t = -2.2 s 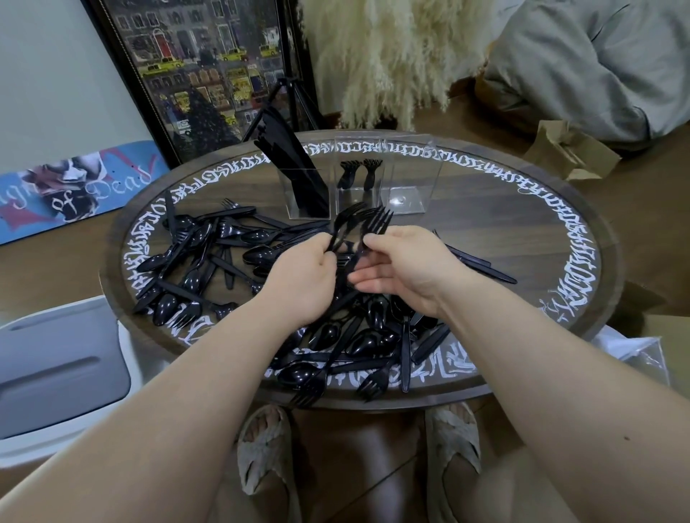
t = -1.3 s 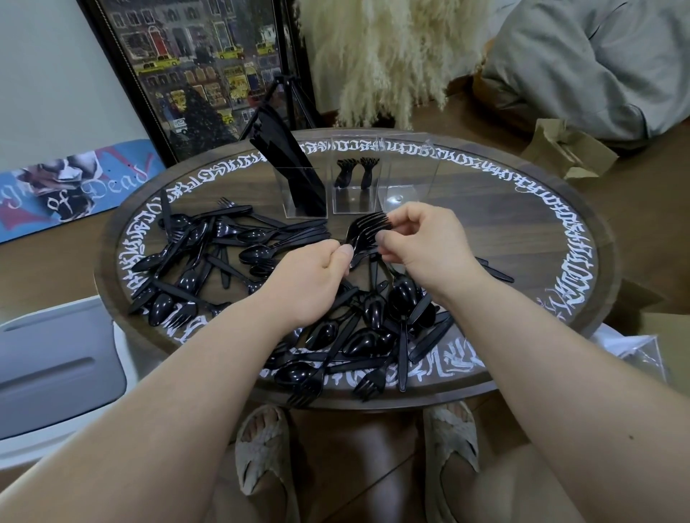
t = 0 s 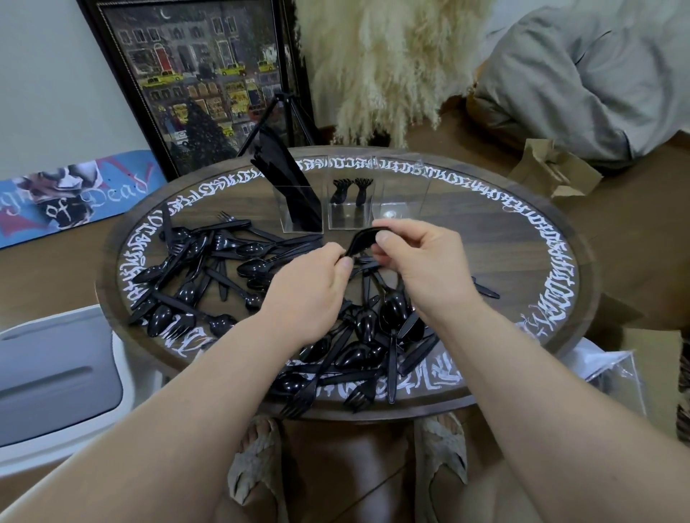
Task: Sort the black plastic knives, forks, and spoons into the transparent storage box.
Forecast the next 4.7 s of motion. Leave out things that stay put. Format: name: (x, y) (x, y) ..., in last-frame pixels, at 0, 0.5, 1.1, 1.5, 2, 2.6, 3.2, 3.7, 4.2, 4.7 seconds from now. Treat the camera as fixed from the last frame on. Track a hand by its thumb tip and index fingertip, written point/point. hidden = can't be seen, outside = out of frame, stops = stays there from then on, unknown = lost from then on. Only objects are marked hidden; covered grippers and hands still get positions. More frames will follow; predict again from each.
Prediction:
bunch of black plastic forks: (362, 240) (364, 123) (341, 190) stops
bunch of black plastic forks: hidden hidden hidden hidden (441, 277) (466, 264) (482, 256) (481, 260) (491, 260) (496, 255)
black plastic fork: hidden hidden hidden hidden hidden (442, 294) (433, 289) (442, 285) (436, 253) (398, 242)
left hand: (348, 253)/(345, 265) (324, 204)/(320, 175) (320, 220)/(322, 183) (383, 271)/(380, 229) (439, 290)/(436, 261) (427, 304)/(408, 292) (413, 299)/(410, 287) (421, 295)/(408, 292) (412, 265)/(407, 264) (389, 275)/(386, 267)
right hand: (378, 234)/(368, 222) (389, 93)/(381, 79) (347, 196)/(334, 175) (467, 242)/(451, 218) (447, 280)/(463, 287) (477, 282)/(480, 282) (476, 279)/(479, 262) (476, 284)/(481, 284) (495, 277)/(498, 287) (473, 287)/(488, 294)

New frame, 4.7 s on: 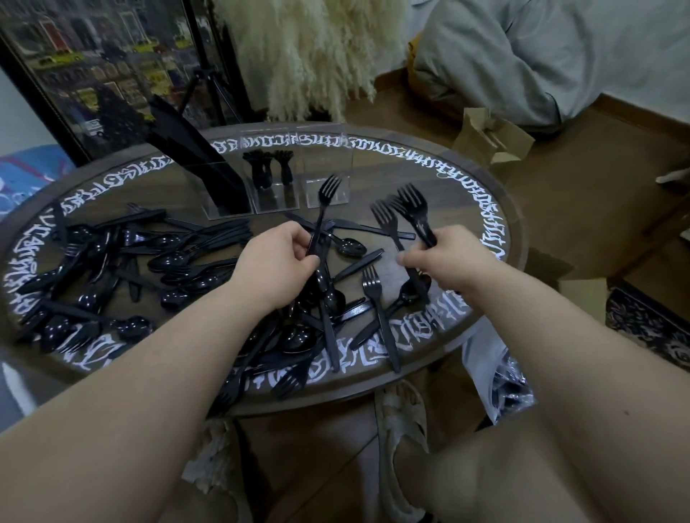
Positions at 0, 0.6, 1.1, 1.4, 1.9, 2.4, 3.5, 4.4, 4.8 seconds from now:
bunch of black plastic forks: (418, 220) (337, 206) (313, 199) (290, 209) (297, 209) (272, 215) (282, 231) (302, 194) (293, 75)
black plastic fork: (320, 218) (306, 234) (260, 214) (252, 218) (261, 221) (255, 215) (271, 233) (291, 195) (286, 74)
left hand: (315, 253)/(311, 245) (288, 257)/(303, 260) (239, 248)/(254, 247) (242, 234)/(253, 237) (248, 234)/(255, 248) (236, 223)/(248, 243) (240, 236)/(250, 246) (257, 209)/(269, 192) (247, 175)/(239, 131)
right hand: (400, 257)/(413, 261) (307, 238)/(310, 240) (302, 221)/(300, 221) (274, 221)/(266, 226) (286, 202)/(266, 223) (262, 214)/(264, 221) (301, 214)/(291, 200) (321, 186)/(303, 173) (319, 42)/(310, 22)

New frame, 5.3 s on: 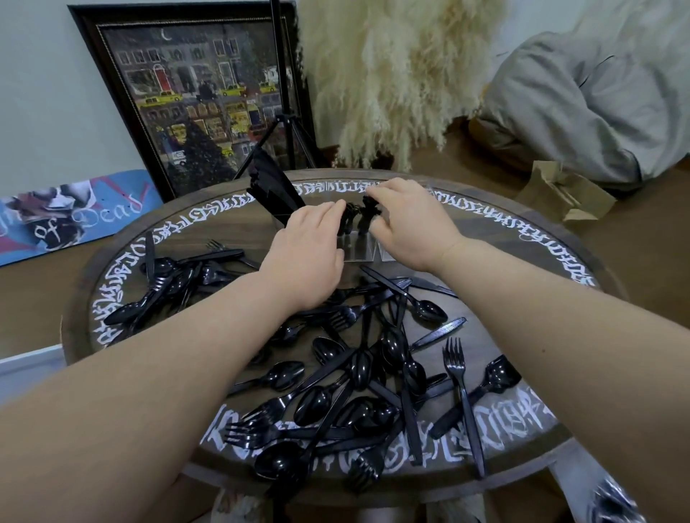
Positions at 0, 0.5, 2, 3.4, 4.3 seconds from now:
bunch of black plastic forks: (368, 213) (365, 230) stops
black plastic fork: (464, 399) (464, 399) (464, 399) (496, 335) (453, 313)
left hand: (340, 248)/(338, 198) (328, 242)/(323, 199) (398, 382)/(390, 329) (391, 367)/(381, 306) (393, 379)/(383, 316)
right hand: (375, 210)/(368, 183) (393, 216)/(392, 195) (461, 387)/(509, 404) (466, 348)/(459, 309) (443, 321)/(441, 308)

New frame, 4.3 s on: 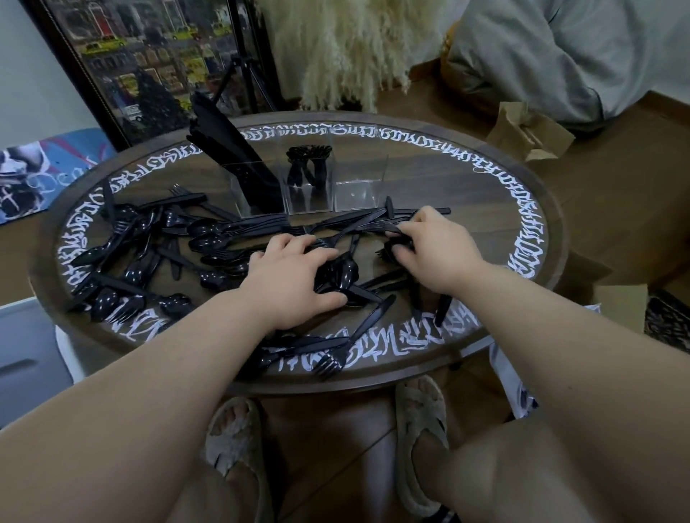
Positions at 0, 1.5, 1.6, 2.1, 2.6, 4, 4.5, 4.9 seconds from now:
black plastic fork: (401, 233) (346, 215) (334, 212) (311, 210) (323, 205) (385, 182) stops
bunch of black plastic forks: hidden (276, 225) (270, 223) (274, 220) (291, 218) (316, 213) (321, 236) (322, 237)
left hand: (348, 294)/(340, 242) (266, 232)/(261, 232) (259, 230)/(250, 223) (248, 212)/(259, 210) (262, 203)/(259, 191) (291, 244)/(303, 247) (296, 235)/(308, 251) (303, 237)/(319, 253)
right hand: (393, 242)/(394, 233) (339, 215)/(355, 223) (336, 211)/(348, 214) (287, 234)/(318, 226) (295, 242)/(314, 245) (344, 207)/(338, 207) (336, 198)/(359, 222) (336, 203)/(353, 218)

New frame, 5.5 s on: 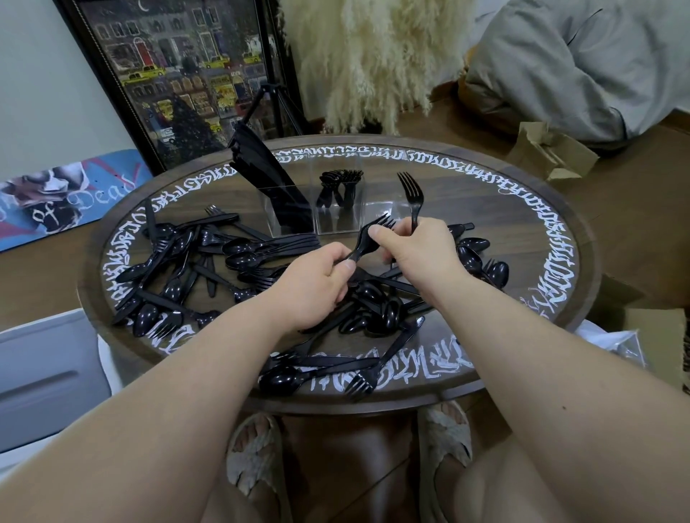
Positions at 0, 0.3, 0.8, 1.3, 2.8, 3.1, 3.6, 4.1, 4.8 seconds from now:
black plastic fork: (415, 208) (408, 210) (390, 255) (360, 235) (338, 133) (324, 178) (347, 188) stops
bunch of black plastic forks: (363, 244) (344, 225) (342, 227) (356, 238) (337, 132) (322, 178) (340, 190) stops
left hand: (352, 258)/(357, 270) (328, 245)/(336, 262) (326, 250)/(333, 270) (354, 250)/(342, 277) (296, 208)/(297, 169) (296, 216)/(299, 177) (331, 191)/(327, 150) (329, 194)/(326, 154) (303, 375)/(296, 311)
right hand: (370, 224)/(384, 245) (395, 221)/(381, 231) (382, 226)/(368, 220) (369, 234)/(385, 226) (365, 129)/(352, 110) (314, 171)/(317, 162) (351, 189)/(353, 159) (359, 188)/(357, 154) (396, 351)/(376, 332)

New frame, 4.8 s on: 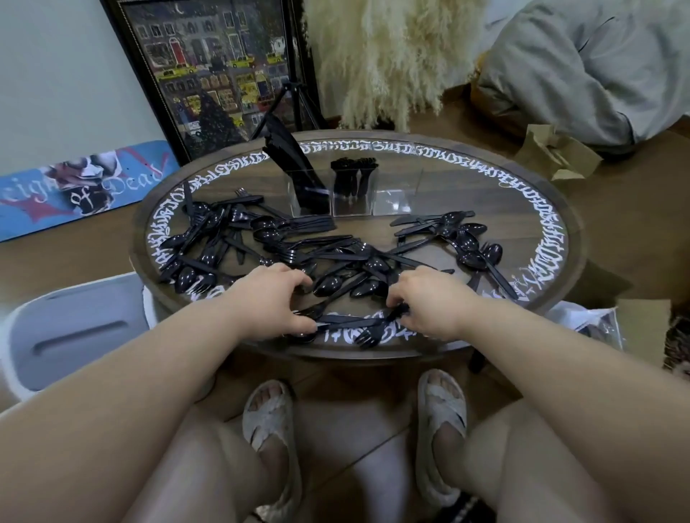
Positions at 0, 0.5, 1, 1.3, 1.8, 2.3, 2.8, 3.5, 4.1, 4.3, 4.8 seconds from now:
bunch of black plastic forks: (307, 316) (311, 279) (311, 268) (310, 275) (304, 266) (354, 223) (365, 213) (366, 222) (367, 222) (357, 222) (335, 203)
black plastic fork: (390, 317) (383, 309) (376, 262) (337, 272) (332, 258) (373, 226) (388, 213) (404, 203) (400, 203) (390, 205) (369, 220)
left hand: (319, 327)/(313, 277) (314, 309)/(302, 282) (307, 296)/(298, 284) (298, 311)/(283, 289) (286, 291)/(274, 261) (304, 264)/(301, 255) (358, 258)/(357, 261) (336, 240)/(356, 244) (341, 239)/(351, 257) (343, 239)/(349, 250) (329, 225)/(328, 240)
right hand: (398, 312)/(382, 298) (389, 309)/(390, 308) (381, 276)/(382, 272) (330, 291)/(319, 260) (334, 273)/(341, 268) (357, 248)/(366, 251) (357, 232)/(384, 235) (365, 217)/(383, 224) (361, 216)/(379, 223) (362, 197)/(363, 224) (369, 213)/(362, 215)

